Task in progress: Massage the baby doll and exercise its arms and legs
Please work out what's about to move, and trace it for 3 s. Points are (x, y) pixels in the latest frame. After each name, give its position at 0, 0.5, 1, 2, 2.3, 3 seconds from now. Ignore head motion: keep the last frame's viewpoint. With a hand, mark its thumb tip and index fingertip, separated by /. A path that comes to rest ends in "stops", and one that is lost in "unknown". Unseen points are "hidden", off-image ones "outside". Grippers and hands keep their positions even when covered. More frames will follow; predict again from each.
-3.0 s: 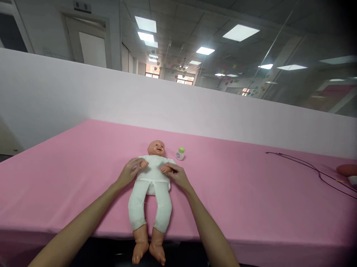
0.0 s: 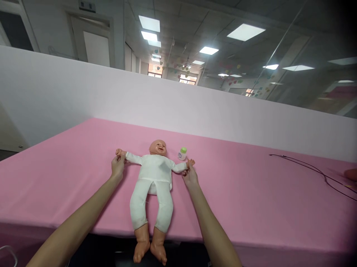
left hand: (127, 151)/(127, 155) (147, 170)/(150, 166) (127, 151)/(129, 155) (127, 151)/(127, 153) (147, 167)/(149, 164) (122, 157)/(119, 159)
right hand: (188, 158)/(185, 161) (163, 180)/(163, 171) (189, 158)/(187, 160) (189, 158)/(187, 159) (166, 175)/(165, 167) (189, 165)/(193, 165)

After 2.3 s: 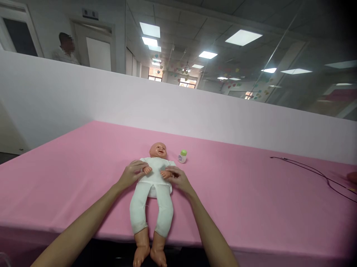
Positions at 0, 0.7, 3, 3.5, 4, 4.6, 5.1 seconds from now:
left hand: (146, 170)/(149, 167) (122, 159)/(119, 161) (160, 154)/(173, 153) (160, 155)/(166, 157) (141, 168)/(138, 161) (141, 169)/(138, 161) (120, 170)/(116, 168)
right hand: (166, 178)/(165, 170) (189, 167)/(193, 168) (162, 158)/(164, 147) (162, 163)/(165, 154) (174, 171)/(180, 168) (172, 172)/(173, 169) (192, 171)/(194, 175)

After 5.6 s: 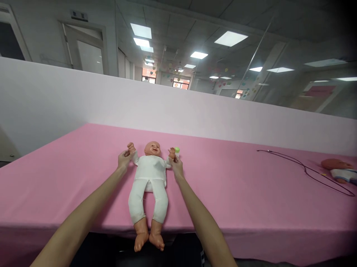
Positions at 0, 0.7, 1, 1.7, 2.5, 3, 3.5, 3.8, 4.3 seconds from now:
left hand: (136, 150)/(134, 153) (137, 157)/(136, 154) (133, 174)/(135, 169) (140, 154)/(138, 154) (141, 150)/(137, 159) (138, 166)/(139, 162) (140, 156)/(138, 153) (138, 153)/(135, 160) (138, 163)/(136, 161)
right hand: (170, 157)/(170, 154) (170, 163)/(168, 160) (172, 178)/(169, 173) (168, 160)/(167, 157) (167, 154)/(166, 156) (168, 170)/(166, 163) (167, 163)/(168, 158) (168, 158)/(168, 163) (169, 170)/(168, 166)

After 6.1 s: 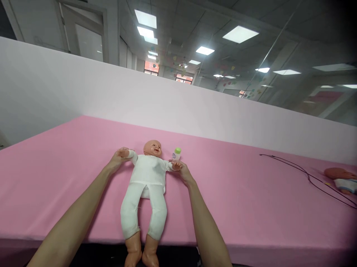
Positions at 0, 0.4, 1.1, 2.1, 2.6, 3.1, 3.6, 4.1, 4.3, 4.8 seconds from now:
left hand: (132, 157)/(130, 153) (122, 148)/(109, 144) (124, 148)/(119, 142) unknown
right hand: (171, 167)/(170, 162) (178, 162)/(181, 155) (187, 161)/(186, 160) (163, 150)/(163, 140) (141, 166)/(145, 149) (144, 176)/(142, 165) (152, 176)/(159, 167) (149, 168)/(150, 157) (151, 168)/(156, 160) (148, 180)/(148, 166)

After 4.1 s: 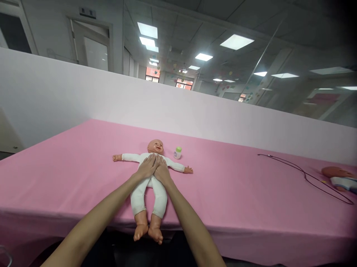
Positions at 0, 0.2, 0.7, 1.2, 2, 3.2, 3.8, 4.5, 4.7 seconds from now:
left hand: (159, 161)/(156, 155) (155, 162)/(151, 156) (155, 173)/(153, 163) (155, 163)/(149, 156) (157, 164)/(153, 157) (152, 166)/(147, 158) (125, 216)/(133, 208) (132, 234)/(134, 225) (124, 215)/(132, 212)
right hand: (153, 164)/(154, 155) (155, 164)/(159, 157) (153, 174)/(152, 163) (157, 164)/(160, 157) (156, 166)/(157, 158) (160, 167)/(163, 159) (185, 167)/(189, 167) (188, 164)/(187, 169) (189, 159)/(187, 164)

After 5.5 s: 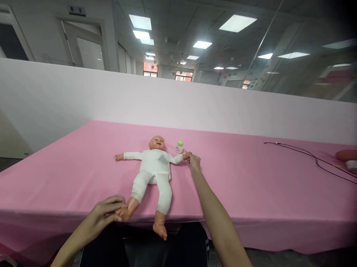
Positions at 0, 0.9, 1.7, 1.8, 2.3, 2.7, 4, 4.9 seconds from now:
left hand: (124, 211)/(126, 211) (134, 193)/(135, 188) (147, 169)/(147, 164) (142, 177)/(142, 171) (134, 196)/(135, 189) (148, 170)/(148, 166) (130, 223)/(130, 217) (133, 210)/(134, 206)
right hand: (186, 150)/(189, 156) (180, 145)/(181, 149) (162, 156)/(165, 159) (169, 150)/(171, 153) (181, 144)/(182, 148) (162, 154)/(164, 156) (186, 152)/(190, 157) (183, 147)/(187, 153)

